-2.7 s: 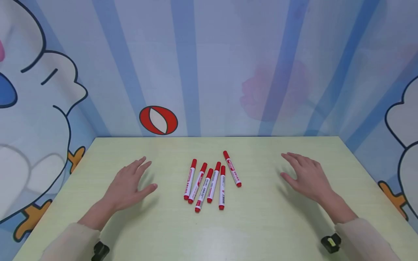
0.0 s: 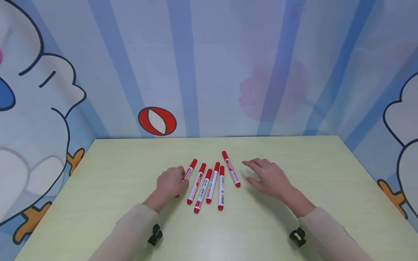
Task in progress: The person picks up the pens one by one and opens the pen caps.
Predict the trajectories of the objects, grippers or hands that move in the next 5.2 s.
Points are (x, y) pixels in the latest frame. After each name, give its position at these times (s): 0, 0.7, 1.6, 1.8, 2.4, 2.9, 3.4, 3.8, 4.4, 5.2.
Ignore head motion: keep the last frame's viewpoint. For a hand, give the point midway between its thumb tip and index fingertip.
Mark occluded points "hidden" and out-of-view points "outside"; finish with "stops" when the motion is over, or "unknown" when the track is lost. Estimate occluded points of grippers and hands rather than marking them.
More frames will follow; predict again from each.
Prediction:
white marker with red label: (186, 177) (184, 174) (188, 167) (190, 170) (200, 178) (208, 181) (213, 183) (216, 183) (217, 180) (218, 179)
red marker cap: (193, 163) (193, 162) (201, 160) (204, 164) (215, 174) (225, 178) (230, 182) (234, 181) (237, 179) (238, 177)
left hand: (189, 177) (186, 174) (186, 168) (188, 170) (198, 177) (204, 180) (209, 181) (210, 182) (208, 180) (209, 178)
right hand: (242, 168) (241, 168) (242, 166) (242, 167) (234, 170) (226, 176) (225, 179) (227, 180) (229, 177) (230, 175)

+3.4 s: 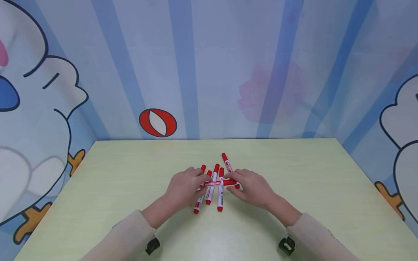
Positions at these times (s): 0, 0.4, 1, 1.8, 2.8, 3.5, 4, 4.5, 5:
white marker with red label: (212, 183) (216, 184) (217, 181) (217, 179) (198, 177) (184, 173) (169, 170) (151, 169) (133, 168)
red marker cap: (229, 183) (233, 182) (236, 180) (237, 178) (249, 176) (252, 173) (256, 171) (262, 170) (267, 168)
left hand: (209, 182) (210, 183) (207, 180) (209, 179) (193, 175) (180, 173) (166, 172) (149, 171) (133, 172)
right hand: (225, 180) (227, 181) (229, 178) (229, 176) (241, 176) (244, 172) (249, 170) (254, 169) (259, 167)

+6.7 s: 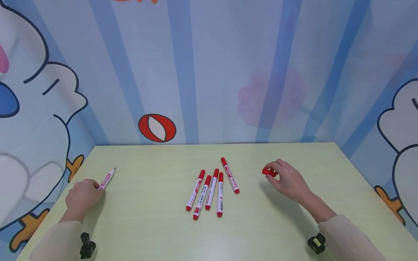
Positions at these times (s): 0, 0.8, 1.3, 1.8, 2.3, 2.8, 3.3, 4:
red marker cap: (269, 173) (270, 172) (270, 172) (273, 171) (277, 170) stops
left hand: (108, 187) (110, 187) (111, 186) (111, 187) (112, 181) (131, 176) (150, 177) (168, 183)

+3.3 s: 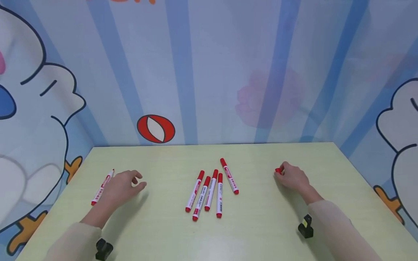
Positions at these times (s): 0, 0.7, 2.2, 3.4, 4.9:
red marker cap: (201, 175) (201, 175) (201, 175) (201, 176) (211, 179)
left hand: (148, 178) (167, 184) (190, 183) (194, 188) (196, 184)
right hand: (273, 170) (273, 170) (257, 164) (246, 167) (231, 175)

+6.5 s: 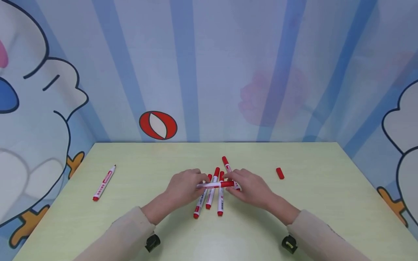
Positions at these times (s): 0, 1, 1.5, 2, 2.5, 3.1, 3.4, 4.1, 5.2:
white marker with red label: (210, 186) (214, 181) (214, 181) (214, 182) (214, 179) (213, 178) (199, 173) (194, 172) (161, 165)
red marker cap: (227, 184) (234, 180) (233, 180) (234, 179) (233, 178) (232, 177) (248, 175) (248, 172) (253, 171)
left hand: (207, 184) (207, 181) (206, 181) (207, 181) (206, 178) (205, 176) (193, 173) (188, 171) (158, 167)
right hand: (224, 180) (226, 178) (226, 178) (226, 178) (226, 176) (226, 176) (239, 174) (240, 171) (245, 169)

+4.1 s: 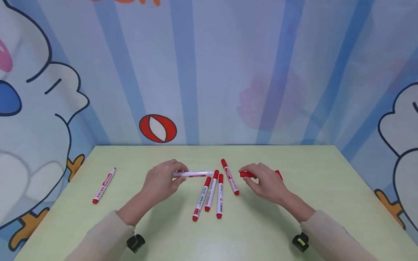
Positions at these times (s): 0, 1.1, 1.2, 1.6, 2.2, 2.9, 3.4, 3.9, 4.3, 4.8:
white marker with red label: (193, 174) (161, 167) (159, 167) (151, 167) (136, 169) (125, 171) (120, 174) (118, 178) stops
red marker cap: (247, 174) (253, 173) (253, 173) (253, 174) (254, 175) (254, 176) (255, 176) (254, 178) stops
left hand: (188, 174) (158, 169) (156, 169) (148, 170) (135, 174) (126, 178) (122, 180) (119, 185) stops
right hand: (239, 173) (244, 172) (245, 172) (245, 173) (246, 174) (246, 175) (247, 175) (246, 176) stops

